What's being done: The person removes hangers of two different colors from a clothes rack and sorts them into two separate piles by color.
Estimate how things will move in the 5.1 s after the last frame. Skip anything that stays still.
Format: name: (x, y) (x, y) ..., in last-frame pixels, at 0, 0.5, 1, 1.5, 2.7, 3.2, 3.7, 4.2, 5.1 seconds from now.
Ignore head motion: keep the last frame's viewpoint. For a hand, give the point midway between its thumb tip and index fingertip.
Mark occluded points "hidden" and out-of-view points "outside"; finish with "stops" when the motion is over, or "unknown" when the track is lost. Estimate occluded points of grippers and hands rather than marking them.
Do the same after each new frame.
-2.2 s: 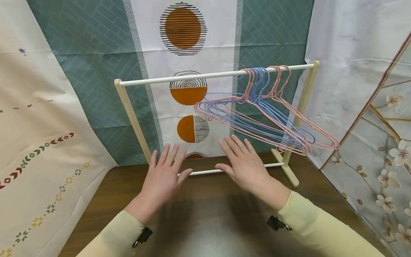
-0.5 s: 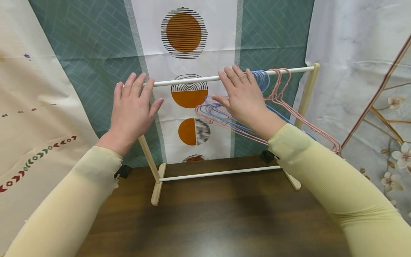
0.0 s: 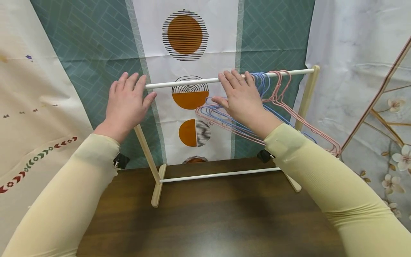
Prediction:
pink wire hanger: (250, 121) (250, 121) (250, 121) (250, 121) (250, 120) (246, 118) (236, 127) (224, 159) (205, 185)
left hand: (146, 84) (148, 89) (134, 83) (130, 96) stops
right hand: (215, 86) (218, 90) (235, 101) (252, 111) (263, 117) (263, 113) (258, 119) (243, 152) (222, 180)

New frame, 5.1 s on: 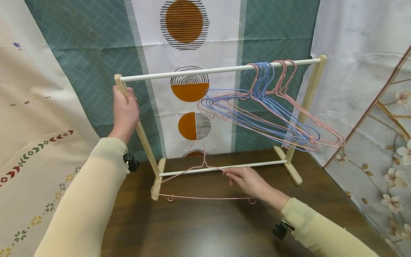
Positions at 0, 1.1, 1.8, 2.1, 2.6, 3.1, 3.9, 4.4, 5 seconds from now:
pink wire hanger: (205, 181) (191, 204) (186, 212) (183, 215) (178, 218) (173, 219) stops
left hand: (127, 85) (130, 89) (122, 76) (125, 71) stops
right hand: (223, 176) (207, 193) (203, 200) (201, 202) (196, 203) (192, 206) (214, 165) (263, 144) (310, 137)

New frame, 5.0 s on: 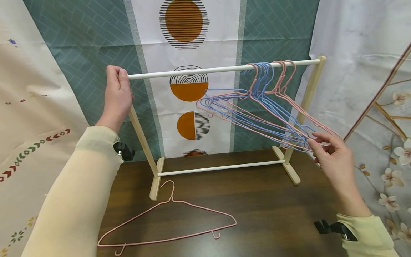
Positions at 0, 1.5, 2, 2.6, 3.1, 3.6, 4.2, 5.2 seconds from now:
pink wire hanger: (252, 113) (234, 111) (210, 143) (182, 191) (170, 213) (170, 217) (170, 220) (171, 222)
right hand: (309, 137) (289, 134) (267, 154) (235, 187) (222, 206) (221, 214) (223, 212) (288, 150)

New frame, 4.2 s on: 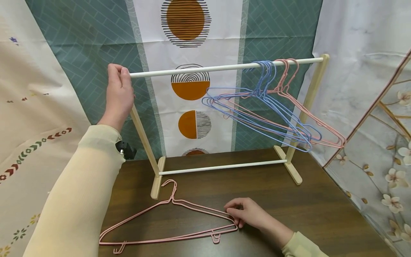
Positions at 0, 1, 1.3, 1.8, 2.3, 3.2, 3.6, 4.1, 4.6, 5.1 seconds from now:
right hand: (224, 211) (290, 150) (308, 144) (304, 145) (298, 143) (306, 138) (296, 140) (296, 138) (290, 141) (295, 136)

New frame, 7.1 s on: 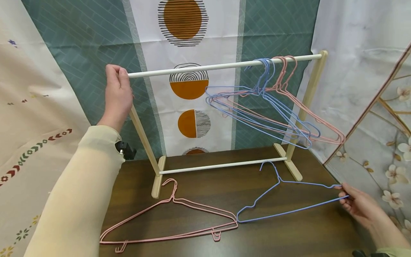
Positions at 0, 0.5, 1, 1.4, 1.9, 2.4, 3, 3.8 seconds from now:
blue wire hanger: (259, 112) (259, 112) (259, 112) (259, 112) (259, 112) (260, 113) (263, 107) (256, 131)

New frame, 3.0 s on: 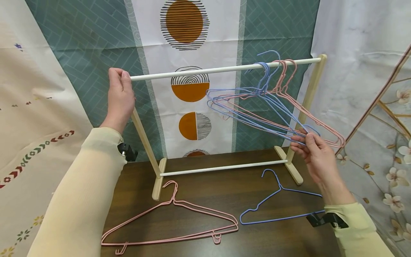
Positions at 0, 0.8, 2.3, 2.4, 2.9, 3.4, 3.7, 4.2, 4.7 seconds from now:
blue wire hanger: (263, 109) (257, 133) (283, 195) (285, 197) (286, 200) stops
right hand: (302, 132) (310, 147) (334, 184) (335, 185) (336, 187) (340, 189) (332, 181) (315, 158) (310, 136)

